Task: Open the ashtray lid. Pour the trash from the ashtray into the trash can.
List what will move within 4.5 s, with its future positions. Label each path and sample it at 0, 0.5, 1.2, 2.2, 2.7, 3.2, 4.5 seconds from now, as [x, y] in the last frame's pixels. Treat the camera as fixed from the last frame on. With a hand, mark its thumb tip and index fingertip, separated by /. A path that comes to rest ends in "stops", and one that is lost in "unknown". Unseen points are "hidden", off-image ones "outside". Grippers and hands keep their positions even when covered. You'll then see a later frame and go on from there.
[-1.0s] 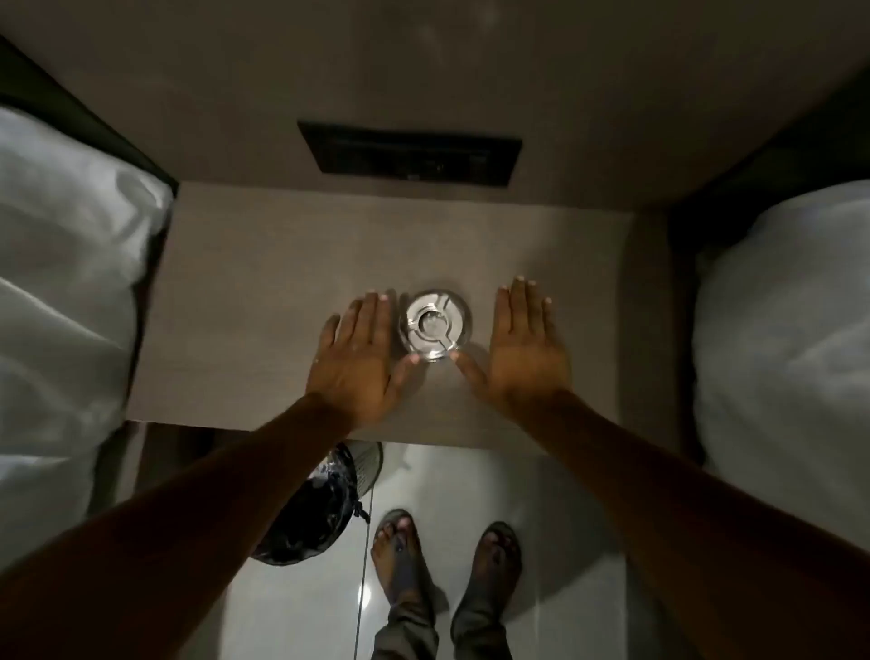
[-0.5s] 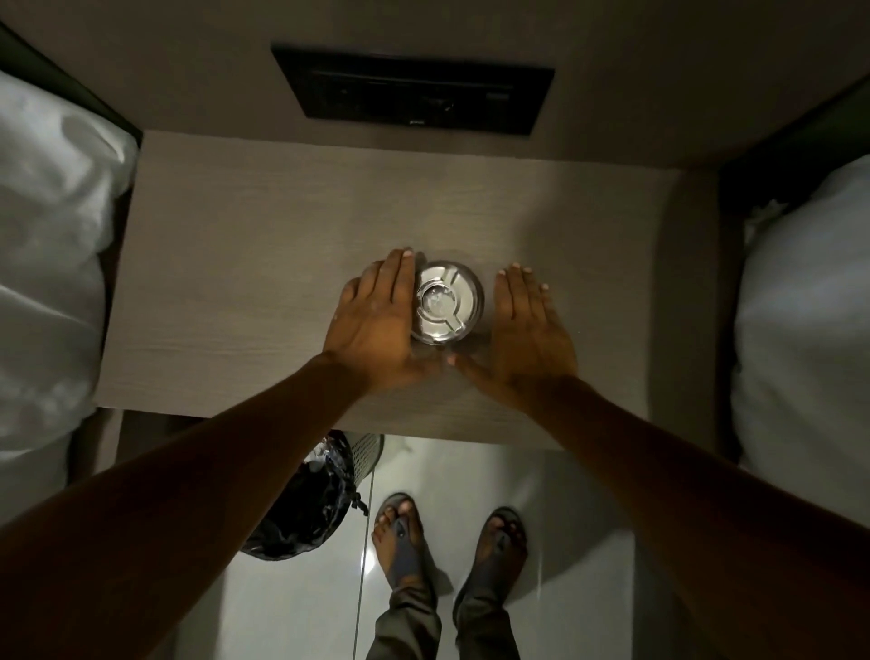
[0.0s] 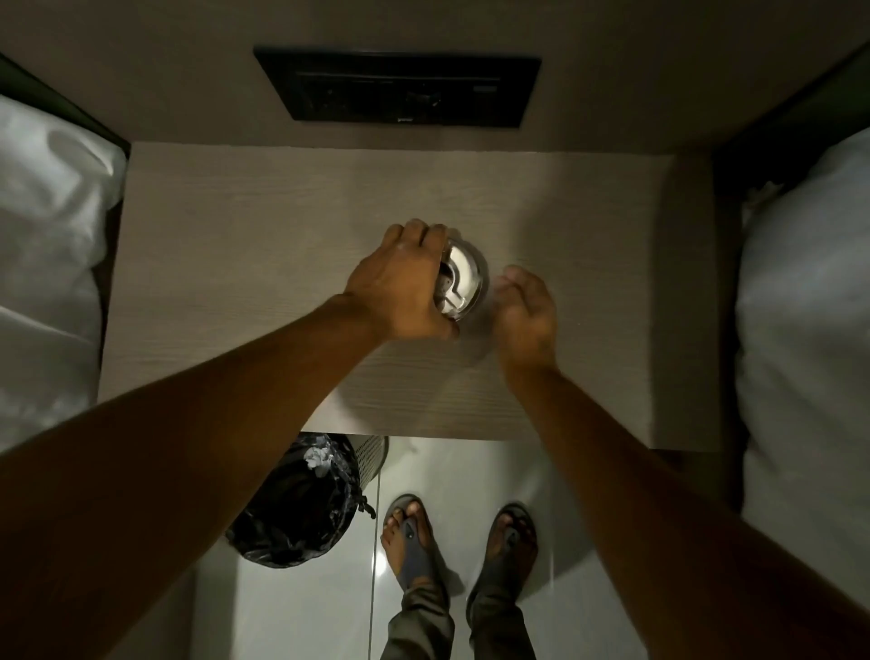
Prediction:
notched steel ashtray lid: [450, 279] [445, 290] [402, 289] stops
round steel ashtray bowl: [451, 283] [448, 294] [486, 317] [488, 328] [423, 374] [242, 475] [310, 509]
left hand: [451, 337]/[444, 234] [451, 344]/[443, 240] [421, 336]/[393, 246] [373, 327]/[335, 244] [322, 324]/[294, 259] stops
right hand: [504, 285]/[507, 273] [475, 257]/[416, 262] [521, 286]/[463, 290] [526, 295]/[459, 301] [446, 340]/[377, 362] [223, 468]/[228, 449] [316, 552]/[288, 506]

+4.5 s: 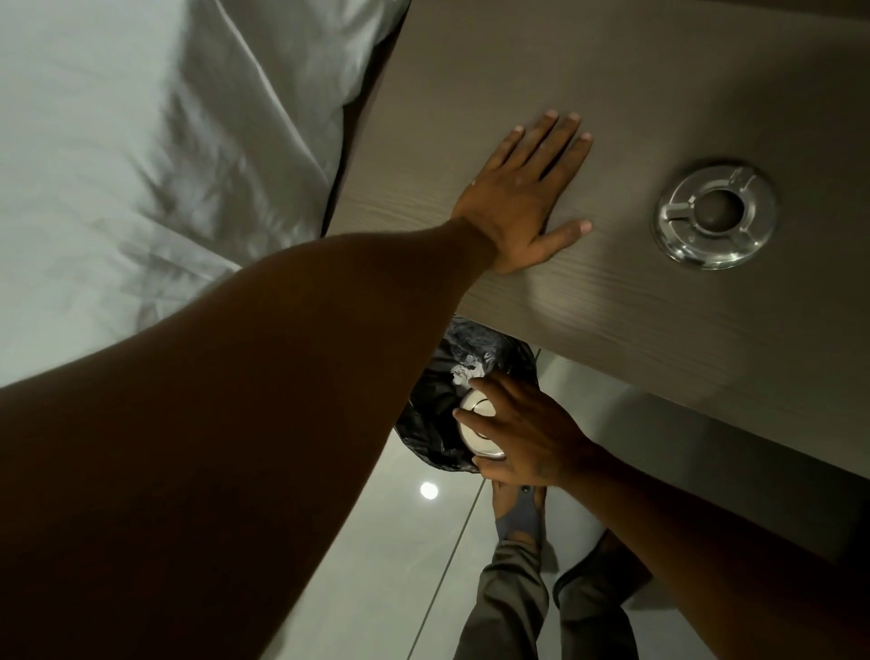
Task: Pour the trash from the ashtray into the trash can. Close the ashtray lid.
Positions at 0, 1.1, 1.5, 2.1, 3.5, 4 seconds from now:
notched steel ashtray lid: [716, 215] [716, 215] [716, 215] [733, 226] outside [851, 251]
round steel ashtray bowl: [485, 423] [722, 297] outside [868, 270] outside [856, 258]
left hand: [583, 223]/[572, 139] [586, 220]/[584, 135] [593, 224]/[579, 136] [689, 275]/[798, 185] [837, 339]/outside [804, 318]/outside
right hand: [478, 467]/[460, 410] [811, 272]/[686, 246] outside/[841, 220] outside/[845, 217] outside outside/[823, 240]

